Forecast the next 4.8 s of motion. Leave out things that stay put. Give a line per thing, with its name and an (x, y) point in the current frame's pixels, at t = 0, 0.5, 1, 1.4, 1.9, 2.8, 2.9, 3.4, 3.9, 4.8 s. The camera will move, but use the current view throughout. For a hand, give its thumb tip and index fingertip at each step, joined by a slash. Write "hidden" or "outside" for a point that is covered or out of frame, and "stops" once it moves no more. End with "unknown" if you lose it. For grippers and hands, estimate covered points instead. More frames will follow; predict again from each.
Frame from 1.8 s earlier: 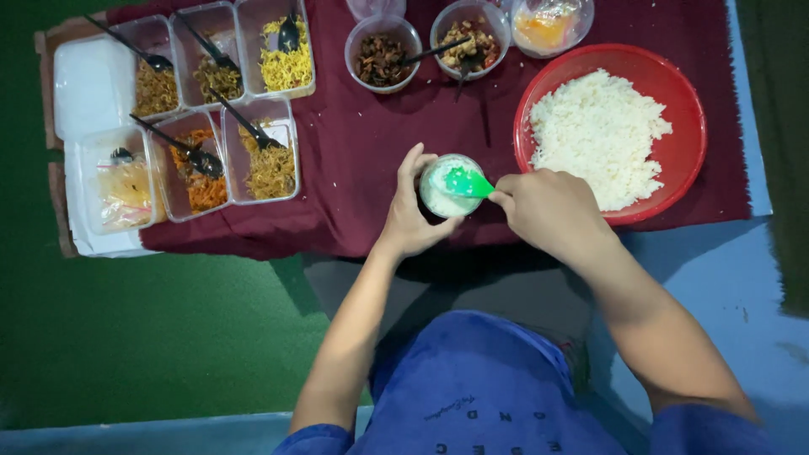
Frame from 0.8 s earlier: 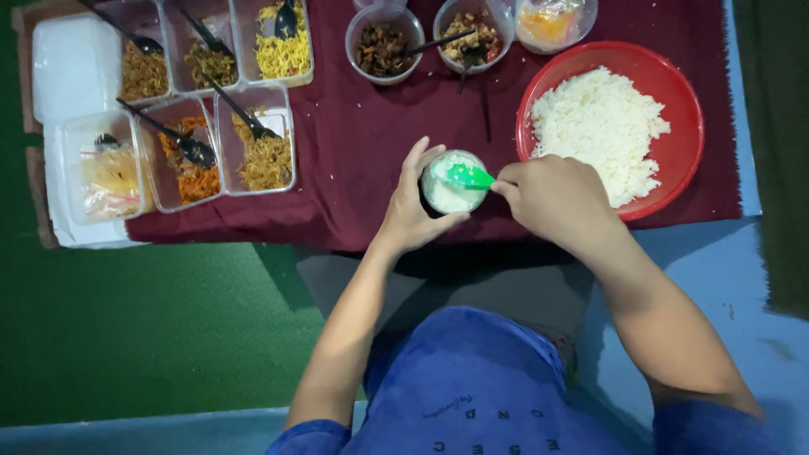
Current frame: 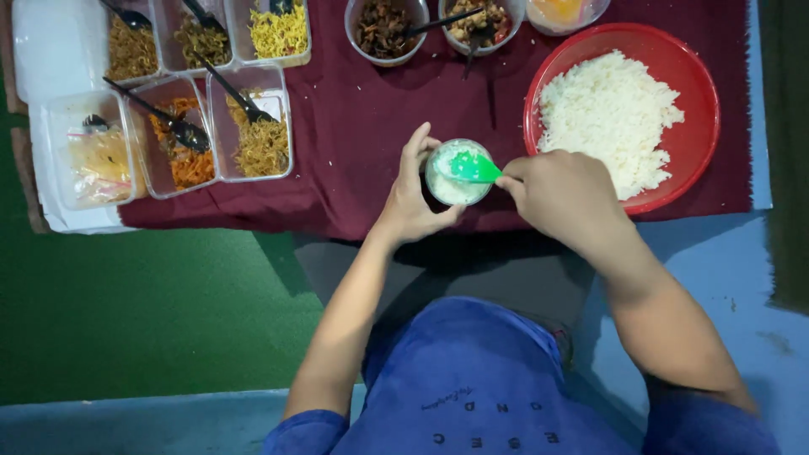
right hand: (508, 181)/(508, 185) (512, 177)/(513, 181) (513, 168)/(510, 167) (518, 181)/(520, 179) (506, 186)/(515, 193) (511, 185)/(518, 192) (508, 191)/(516, 199) (511, 191)/(517, 199) (511, 192)/(518, 201) (512, 180)/(509, 195)

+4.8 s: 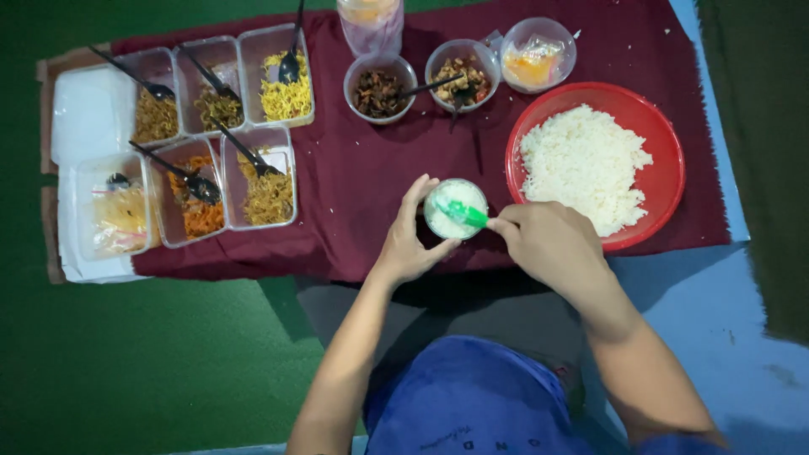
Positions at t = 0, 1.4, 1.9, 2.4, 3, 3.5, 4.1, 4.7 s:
green plastic rice spoon: (479, 219) (483, 207) (481, 213) (478, 213) (478, 215) (475, 201) (475, 208) (472, 220)
right hand: (498, 221)/(498, 234) (499, 214)/(501, 225) (493, 223)/(499, 231) (495, 223)/(497, 231) (499, 217)/(500, 225) (493, 212)/(489, 212) (485, 220)/(501, 225) (485, 228)/(501, 236)

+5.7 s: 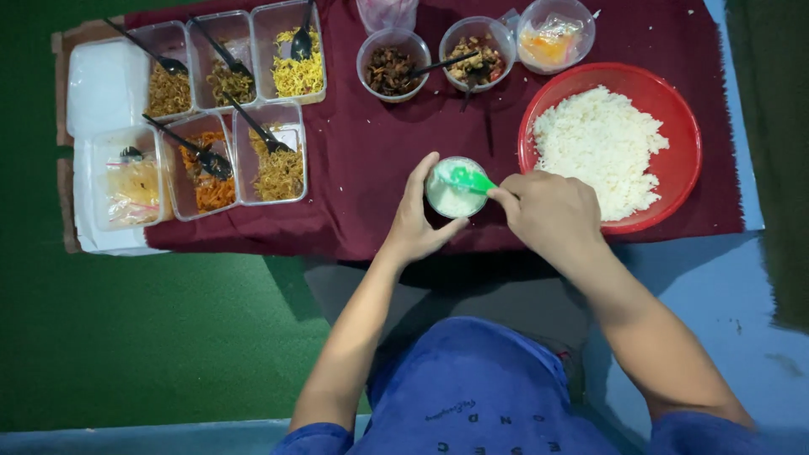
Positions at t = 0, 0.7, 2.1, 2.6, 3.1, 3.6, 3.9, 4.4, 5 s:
green plastic rice spoon: (483, 183) (484, 191) (480, 191) (483, 186) (477, 197) (647, 172) (610, 180) (578, 184) (581, 183)
right hand: (498, 191)/(509, 200) (499, 199)/(510, 206) (499, 195)/(508, 202) (499, 194)/(507, 200) (488, 207)/(502, 210) (662, 201)/(662, 187) (620, 207)/(626, 186) (587, 213)/(592, 195) (605, 199)/(596, 185)

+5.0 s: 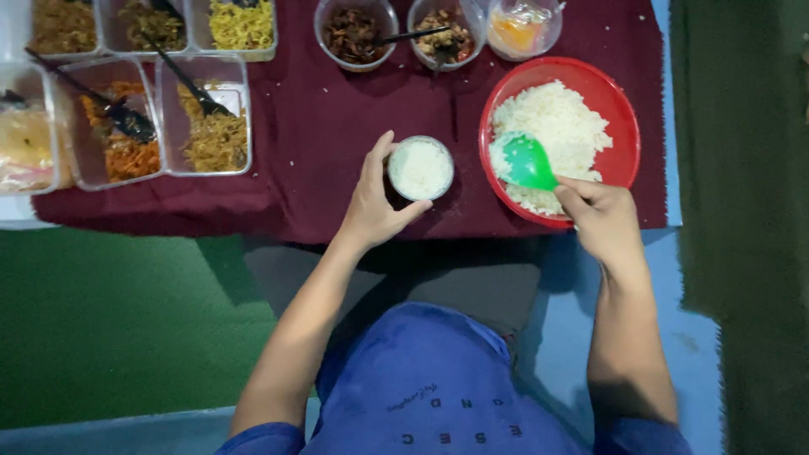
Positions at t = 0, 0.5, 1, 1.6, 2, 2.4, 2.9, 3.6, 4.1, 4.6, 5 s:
green plastic rice spoon: (541, 174) (449, 163) (466, 153) (464, 153) (463, 173) (446, 168) (443, 176) (436, 184) (444, 186) (445, 175) (449, 183)
right hand: (562, 192)/(554, 178) (473, 193)/(465, 179) (487, 187)/(482, 169) (478, 186)/(477, 167) (481, 185)/(480, 178) (461, 178)/(463, 179) (457, 190)/(455, 192) (458, 190)/(454, 192) (463, 197)/(454, 194) (461, 188)/(460, 184) (461, 198)/(460, 196)

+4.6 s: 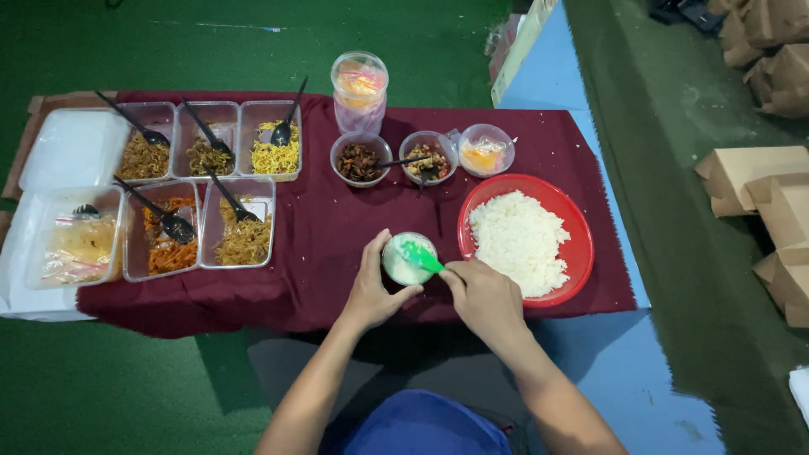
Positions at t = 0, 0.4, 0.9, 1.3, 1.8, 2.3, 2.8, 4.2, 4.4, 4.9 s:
green plastic rice spoon: (431, 263) (435, 270) (435, 272) (431, 268) (434, 256) (434, 267) (433, 263) (433, 278) (434, 277) (440, 287)
right hand: (445, 273)/(444, 270) (446, 283)/(446, 282) (449, 282)/(446, 283) (446, 274)/(444, 276) (445, 265)/(449, 273) (450, 270)/(450, 275) (448, 269)/(446, 272) (449, 284)/(449, 297) (457, 287)/(455, 298) (456, 298)/(460, 307)

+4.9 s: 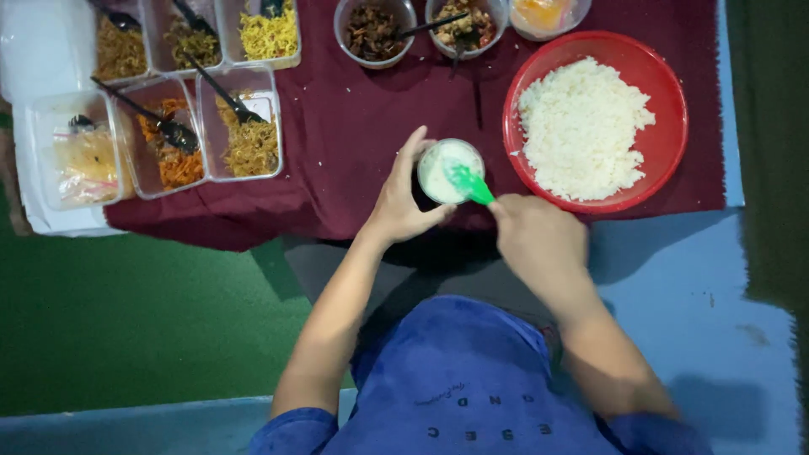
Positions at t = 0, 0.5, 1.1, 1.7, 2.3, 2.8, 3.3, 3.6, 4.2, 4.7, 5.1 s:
left hand: (452, 209)/(420, 128) (453, 213)/(420, 131) (457, 215)/(418, 127) (458, 217)/(422, 129) (458, 220)/(422, 131) (459, 222)/(423, 130) (458, 219)/(422, 129) (457, 219)/(423, 129) (456, 220)/(425, 132) (459, 221)/(433, 136) (463, 210)/(433, 138)
right hand: (497, 205)/(502, 213) (482, 199)/(486, 205) (483, 195)/(493, 209) (495, 188)/(498, 204) (500, 191)/(499, 206) (504, 194)/(498, 202) (494, 197)/(496, 203) (495, 192)/(497, 198) (503, 191)/(506, 194) (494, 195)/(492, 200) (503, 195)/(503, 191)

